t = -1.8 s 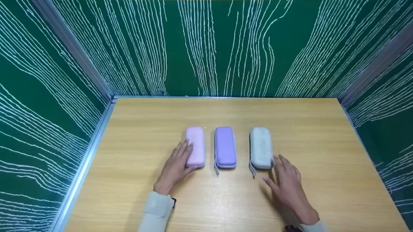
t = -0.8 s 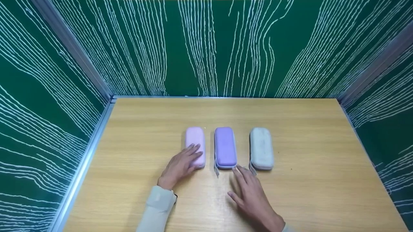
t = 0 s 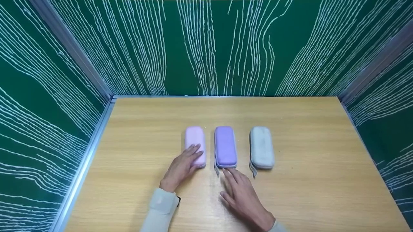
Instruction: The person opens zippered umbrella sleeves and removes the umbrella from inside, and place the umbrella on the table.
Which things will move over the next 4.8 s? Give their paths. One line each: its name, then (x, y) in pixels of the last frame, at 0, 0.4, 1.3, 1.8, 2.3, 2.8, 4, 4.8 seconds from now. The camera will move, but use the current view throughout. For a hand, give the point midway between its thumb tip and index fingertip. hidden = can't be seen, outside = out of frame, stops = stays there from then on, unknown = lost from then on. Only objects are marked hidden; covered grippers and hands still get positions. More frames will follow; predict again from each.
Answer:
pink zippered umbrella case: (196, 147) (195, 148) (194, 148) (194, 149) (193, 149) (193, 151) (190, 154) (187, 158)
right hand: (231, 179) (228, 180) (225, 183) (222, 182) (218, 181) (216, 179) (211, 176) (209, 177)

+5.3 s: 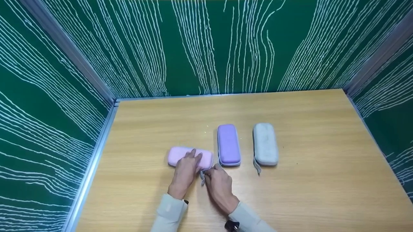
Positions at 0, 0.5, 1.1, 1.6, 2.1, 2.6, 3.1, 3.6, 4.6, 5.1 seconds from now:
pink zippered umbrella case: (190, 159) (189, 161) (189, 161) (190, 162) (189, 162) (189, 162) (190, 164) (191, 167) stops
left hand: (210, 159) (209, 160) (210, 160) (210, 161) (211, 161) (211, 161) (212, 164) (212, 166) (218, 168) (216, 172)
right hand: (213, 174) (215, 175) (216, 172) (218, 171) (223, 171) (222, 169) (223, 170) (227, 168) stops

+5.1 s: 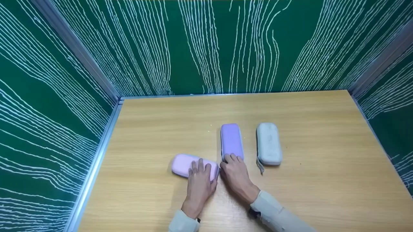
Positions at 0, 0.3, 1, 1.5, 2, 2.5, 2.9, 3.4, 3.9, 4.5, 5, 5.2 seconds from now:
right hand: (231, 164) (231, 165) (231, 165) (231, 164) (230, 163) (228, 162) (227, 162) (226, 161) (224, 161) stops

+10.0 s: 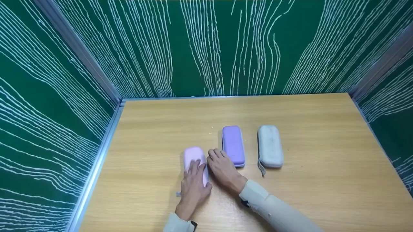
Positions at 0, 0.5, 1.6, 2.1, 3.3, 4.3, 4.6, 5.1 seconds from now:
left hand: (214, 172) (214, 173) (213, 179) (213, 183) (207, 168) stops
right hand: (220, 160) (220, 156) (224, 149) (224, 148) (224, 149) (223, 153) (221, 153) (218, 153)

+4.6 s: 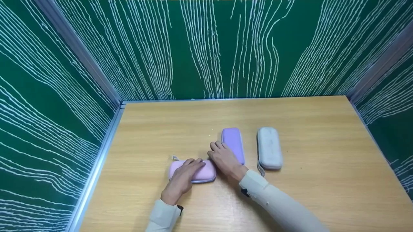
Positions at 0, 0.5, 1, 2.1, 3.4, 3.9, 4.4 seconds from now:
right hand: (220, 155) (218, 155) (214, 155) (209, 154) (202, 154) (199, 154) (198, 155)

